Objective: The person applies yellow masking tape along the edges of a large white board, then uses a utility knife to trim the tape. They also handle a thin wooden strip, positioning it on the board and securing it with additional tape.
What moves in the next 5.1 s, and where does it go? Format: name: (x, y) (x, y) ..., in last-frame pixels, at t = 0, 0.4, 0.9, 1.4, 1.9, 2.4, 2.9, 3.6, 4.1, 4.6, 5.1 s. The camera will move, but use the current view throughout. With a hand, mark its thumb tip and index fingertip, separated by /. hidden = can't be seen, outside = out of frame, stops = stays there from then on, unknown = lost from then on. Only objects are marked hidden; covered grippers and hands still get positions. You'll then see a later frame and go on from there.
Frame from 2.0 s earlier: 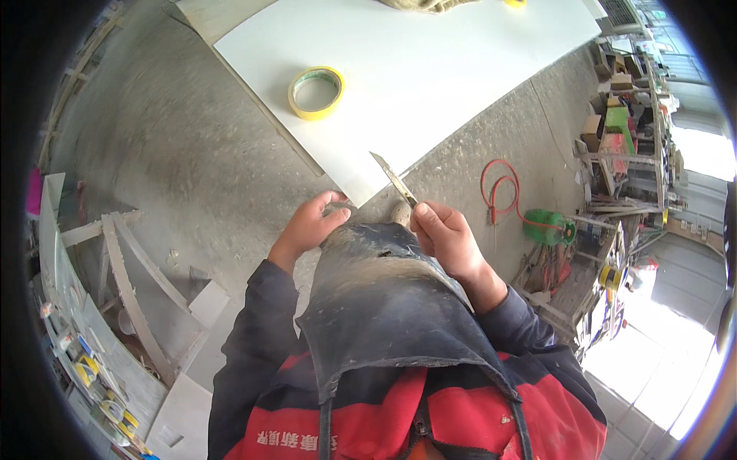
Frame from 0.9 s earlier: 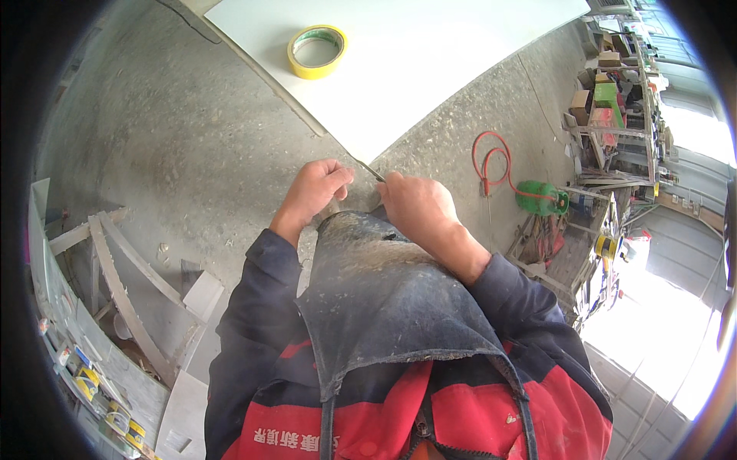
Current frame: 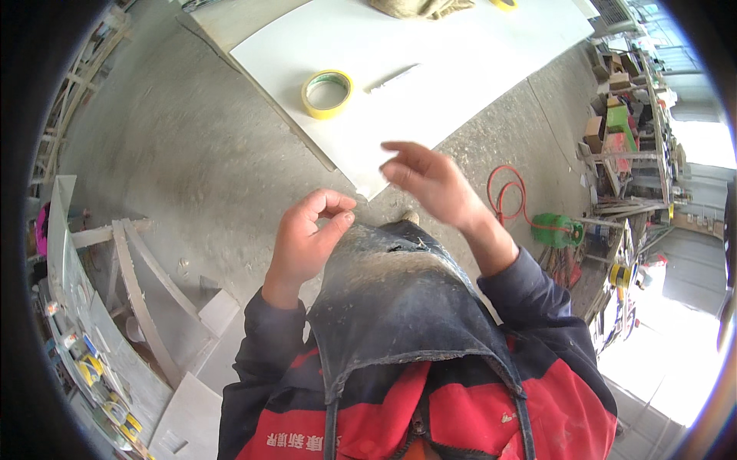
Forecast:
left hand: (350, 216)/(350, 206) (361, 208)/(366, 200) (376, 206)/(373, 206) (351, 191)/(342, 175) (337, 248)/(331, 248) (384, 264)/(377, 257) (381, 189)/(366, 177) (374, 187)/(359, 178) (378, 190)/(359, 177) (374, 195)/(360, 174) (363, 197)/(358, 178)
right hand: (388, 171)/(390, 144) (379, 211)/(376, 182) (394, 216)/(401, 212) (450, 204)/(449, 202) (537, 136)/(536, 133) (497, 107)/(489, 103) (414, 156)/(403, 151) (384, 168)/(375, 162) (376, 180)/(369, 169) (362, 194)/(362, 177) (395, 137)/(399, 123)

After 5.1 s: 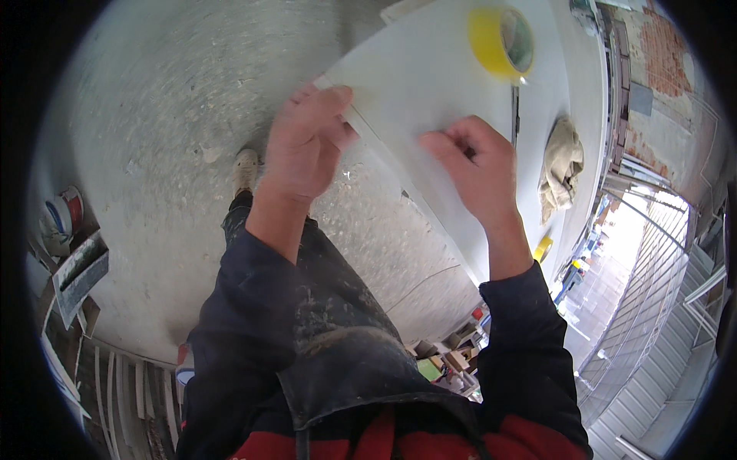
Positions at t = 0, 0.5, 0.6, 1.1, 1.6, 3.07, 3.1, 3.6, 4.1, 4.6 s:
left hand: (328, 88)/(361, 79) (355, 145)/(358, 114) (373, 173)/(376, 140) (441, 247)/(449, 236) (437, 253)/(442, 236) (484, 304)/(486, 296) (484, 305)/(487, 297) (491, 312)/(494, 307) (496, 318)/(498, 312) (501, 322)/(503, 318)
right hand: (427, 141)/(447, 148) (475, 170)/(483, 181) (473, 169)/(481, 180) (470, 179)/(468, 162) (509, 257)/(520, 246) (497, 283)/(503, 272) (503, 288)/(508, 280) (517, 296)/(525, 289) stops

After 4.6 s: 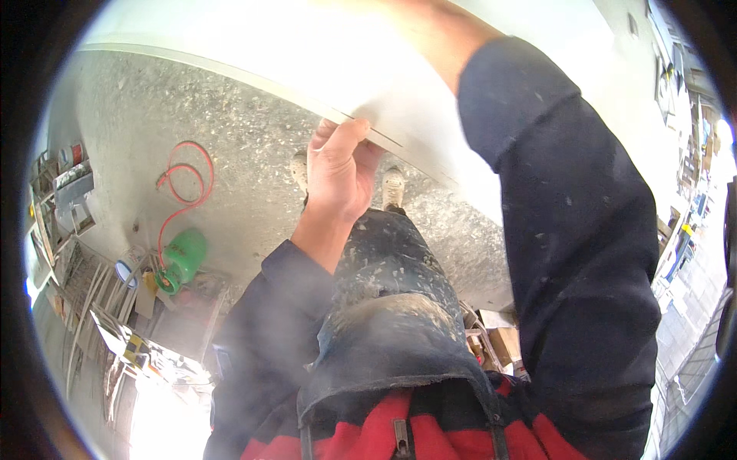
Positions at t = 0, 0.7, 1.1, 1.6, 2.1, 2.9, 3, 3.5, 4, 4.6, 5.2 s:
large white board: (265, 29) (265, 29) (265, 29) (265, 29) (265, 29) (265, 29) (265, 29) (265, 29) (265, 29) outside outside
left hand: (356, 121)/(360, 101) (465, 191)/(463, 172) (478, 196)/(480, 183) (495, 225)/(495, 218) (465, 206)/(459, 190) (453, 175)/(456, 171) (419, 152)/(424, 144) (293, 84)/(302, 75) (237, 67)/(265, 50) (158, 29)/(183, 17) (120, 36)/(135, 27)
right hand: outside (473, 91)/(484, 49) (470, 87)/(479, 47) (469, 85)/(476, 43) unknown

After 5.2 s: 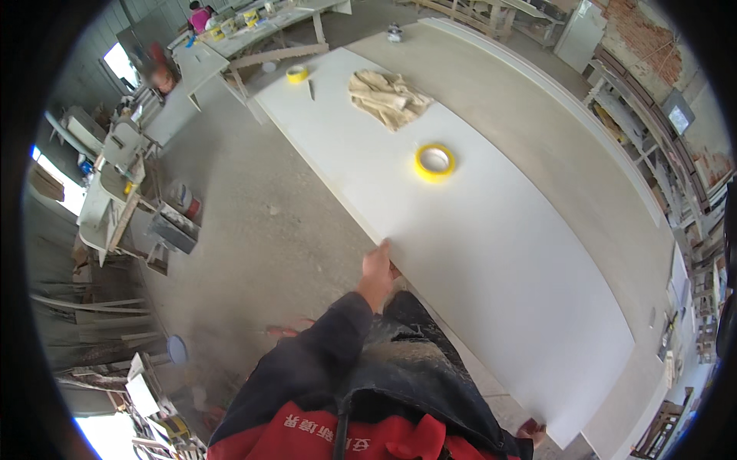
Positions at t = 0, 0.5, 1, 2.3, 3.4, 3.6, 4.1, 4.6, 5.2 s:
large white board: (449, 219) (433, 220) (397, 177) (393, 172) (402, 176) (400, 183) (412, 204) (415, 191) (420, 195)
left hand: (385, 241)/(395, 242) (319, 185)/(325, 189) (282, 138)/(289, 141) (263, 110)/(268, 112) (263, 117)/(270, 120) (261, 119)/(267, 122) (260, 110)/(266, 115) stops
right hand: (547, 421)/(546, 414) (540, 389)/(537, 384) (481, 363)/(480, 356) (436, 315)/(434, 309) (419, 304)/(421, 298) (417, 302)/(414, 298) (401, 281)/(399, 280) (406, 280)/(405, 281) (406, 275)/(404, 276)

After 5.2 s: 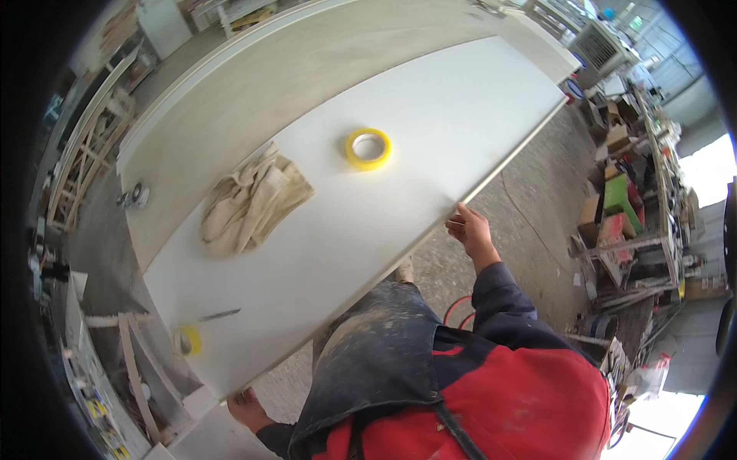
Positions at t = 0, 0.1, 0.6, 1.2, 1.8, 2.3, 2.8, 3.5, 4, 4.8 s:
utility knife: (220, 315) (220, 315) (220, 315) (220, 315) (225, 304) (217, 356) (191, 360) (181, 412) (178, 442) (117, 391)
thin yellow tape roll with green core: (189, 340) (189, 340) (189, 340) (189, 340) (189, 340) (189, 340) (193, 355) (186, 428) (173, 432) (114, 384)
thick yellow tape roll with white core: (368, 148) (368, 148) (368, 148) (368, 148) (368, 148) (372, 151) (357, 204) (181, 430) (181, 435) (120, 384)
large white board: (351, 195) (345, 199) (327, 218) (325, 211) stops
left hand: (229, 391)/(230, 384) (239, 390)/(235, 384) (235, 388)/(238, 380) (223, 354)/(210, 342) (225, 313)/(219, 310) (232, 369)/(225, 366) (201, 368)/(196, 365) (215, 436)/(207, 427) (186, 434)/(188, 430) (129, 391)/(126, 386)
right hand: (460, 203)/(454, 208) (459, 204)/(453, 209) (469, 196)/(461, 199) (480, 202)/(478, 200) (404, 197)/(402, 181) (396, 169)/(387, 158) (370, 204)/(367, 199) (203, 429)/(197, 420) (199, 433)/(195, 423) (129, 379)/(130, 370)

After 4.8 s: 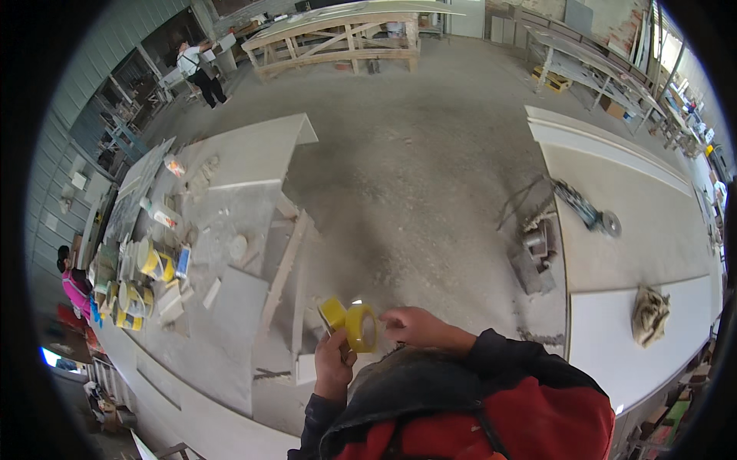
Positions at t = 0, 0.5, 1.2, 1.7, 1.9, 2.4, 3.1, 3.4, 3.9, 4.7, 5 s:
utility knife: (326, 324) (346, 171) hidden hidden hidden (606, 100) (624, 136) (633, 156) (643, 190) stops
thin yellow tape roll with green core: (334, 313) (354, 157) (433, 73) (486, 61) (515, 69) (608, 102) (657, 191) (652, 216) (653, 209) stops
thick yellow tape roll with white core: (362, 328) (370, 177) (433, 87) (485, 72) (511, 79) (598, 107) (646, 190) (652, 213) stops
long thin pale strip: (616, 144) (616, 144) (616, 144) (616, 144) (616, 144) (616, 144) (627, 155) (629, 158) (637, 156) (637, 173) (634, 180)
left hand: (348, 339)/(349, 328) (354, 178)/(358, 177) (423, 80)/(425, 84) (480, 67)/(480, 70) (510, 73)/(510, 75) (601, 103)/(602, 107) (647, 186)/(651, 193) (644, 208)/(647, 214) (643, 172)/(649, 182) (648, 190)/(648, 191) (648, 195)/(649, 197)
right hand: (388, 334)/(385, 318) (406, 190)/(406, 189) (473, 107)/(477, 111) (527, 98)/(531, 104) (540, 103)/(544, 110) (566, 133)/(571, 140) (568, 151)/(572, 154) (566, 147)/(568, 147) (572, 137)/(575, 140) (573, 167)/(576, 169) (574, 177)/(576, 180)

